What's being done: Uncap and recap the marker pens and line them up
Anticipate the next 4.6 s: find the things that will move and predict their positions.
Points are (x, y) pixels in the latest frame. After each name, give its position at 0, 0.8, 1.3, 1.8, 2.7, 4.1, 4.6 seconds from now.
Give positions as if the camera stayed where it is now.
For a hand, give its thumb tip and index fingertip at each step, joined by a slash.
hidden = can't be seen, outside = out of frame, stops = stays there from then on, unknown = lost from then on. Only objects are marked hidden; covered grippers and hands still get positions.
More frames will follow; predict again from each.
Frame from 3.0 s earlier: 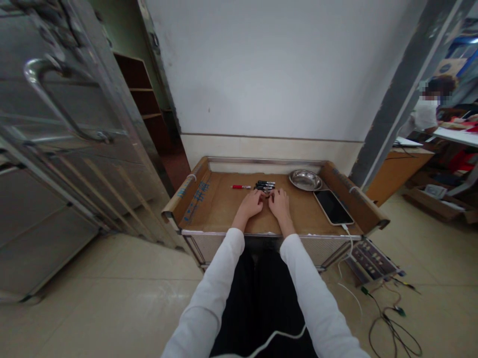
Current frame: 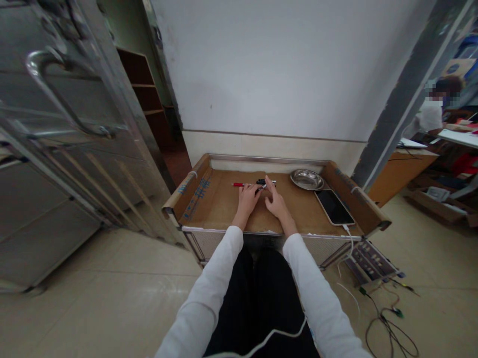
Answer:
black marker pen: (260, 189) (243, 188) stops
left hand: (261, 192)/(262, 189) (247, 191)/(246, 188) (247, 193)/(247, 188) (258, 193)/(261, 189) (263, 193)/(264, 193) (265, 195)/(265, 191) (264, 192)/(266, 190)
right hand: (268, 199)/(266, 177) (265, 197)/(262, 188) (269, 195)/(268, 185) (272, 196)/(271, 190) (276, 195)/(276, 194) (275, 191)/(274, 191) (274, 193)/(270, 185)

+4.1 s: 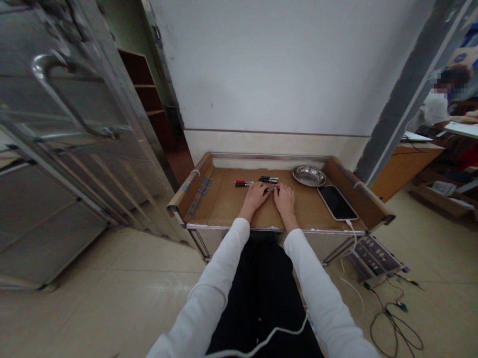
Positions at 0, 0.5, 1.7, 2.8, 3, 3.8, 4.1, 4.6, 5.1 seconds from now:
black marker pen: (270, 190) (267, 187) (244, 188) stops
black marker pen: (269, 181) (269, 181) (269, 181) (268, 182) (269, 183) (271, 184) (268, 185) (245, 189) (244, 191)
left hand: (268, 192)/(268, 188) (267, 189)/(268, 187) (258, 192)/(260, 191) (267, 187)/(271, 186) (268, 186)/(273, 184) (272, 188)/(272, 185) (270, 187)/(270, 184) (252, 187)/(250, 186) (253, 190)/(251, 186)
right hand: (277, 188)/(276, 188) (276, 190)/(272, 182) (276, 188)/(275, 184) (276, 188)/(275, 187) (274, 188)/(273, 187) (282, 184)/(278, 183) (281, 184)/(277, 183) (277, 191)/(273, 187) (271, 192)/(265, 191)

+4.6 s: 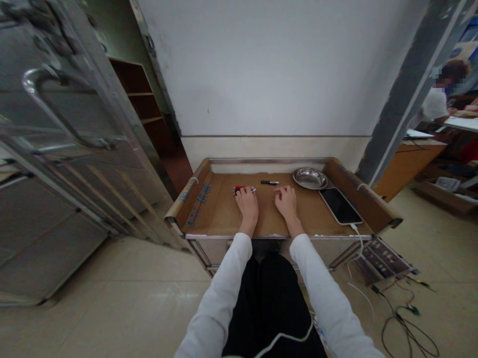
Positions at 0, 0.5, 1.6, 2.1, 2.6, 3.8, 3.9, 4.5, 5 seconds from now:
black marker pen: (270, 182) (270, 182) (271, 184) (271, 186) (271, 186) (271, 188) (266, 188) (266, 191) (245, 197)
left hand: (253, 192)/(250, 191) (253, 195)/(252, 191) (265, 190)/(264, 189) (266, 190)/(267, 190) (269, 190)/(271, 187) (268, 193)/(270, 188) (267, 192)/(269, 187) (266, 193)/(268, 189) (249, 195)/(247, 193)
right hand: (278, 195)/(274, 191) (272, 196)/(266, 195) (277, 190)/(275, 186) (277, 191)/(275, 190) (277, 189)/(273, 189) (283, 189)/(280, 187) (282, 189)/(278, 187) (276, 194)/(271, 182) (277, 198)/(274, 185)

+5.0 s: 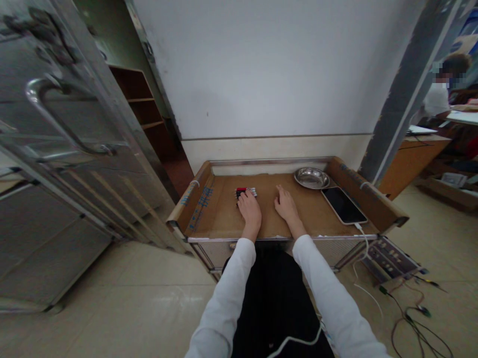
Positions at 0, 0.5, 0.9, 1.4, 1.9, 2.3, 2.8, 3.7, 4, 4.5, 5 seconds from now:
black marker pen: (247, 199) (248, 198) (247, 197) (247, 198) (247, 198) (247, 198) (247, 198) (271, 193) (271, 193) (274, 188) (271, 189)
left hand: (250, 197)/(249, 194) (255, 198)/(251, 195) (251, 197)/(252, 193) (270, 197)/(276, 194) (270, 198)/(276, 194) (270, 198)/(276, 194) (270, 198)/(276, 194) (267, 197)/(269, 193) (269, 196)/(270, 192) (265, 192)/(264, 184) (268, 189)/(269, 183)
right hand: (279, 199)/(276, 186) (279, 198)/(275, 189) (278, 198)/(274, 194) (280, 198)/(275, 194) (279, 198)/(275, 194) (279, 198)/(275, 195) (279, 198)/(276, 194) (278, 198)/(273, 193) (276, 197)/(272, 196) (286, 191)/(282, 189) (277, 196)/(274, 194)

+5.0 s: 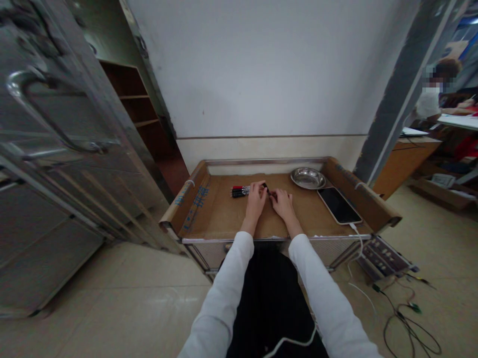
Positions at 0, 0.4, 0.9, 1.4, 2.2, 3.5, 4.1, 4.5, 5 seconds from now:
black marker pen: (241, 196) (241, 196) (241, 196) (241, 196) (241, 196) (241, 196) (241, 196) (241, 197) (267, 193)
left hand: (264, 189)/(265, 183) (261, 187)/(260, 181) (255, 187)/(255, 182) (262, 196)/(265, 194) (265, 197)/(264, 194) (263, 197)/(264, 194) (250, 194)/(250, 191) (250, 196)/(247, 191) (268, 197)/(268, 192)

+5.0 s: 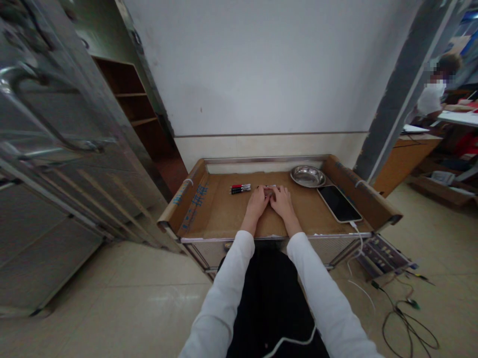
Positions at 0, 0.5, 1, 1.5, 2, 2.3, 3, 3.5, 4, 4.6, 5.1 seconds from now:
left hand: (267, 195)/(268, 190) (265, 188)/(261, 180) (262, 185)/(260, 180) (259, 184)/(257, 180) (265, 193)/(265, 193) (260, 193)/(263, 191) (264, 194)/(266, 194) (263, 193)/(263, 194) (261, 193)/(262, 194) (259, 194)/(263, 194) (251, 194)/(244, 189)

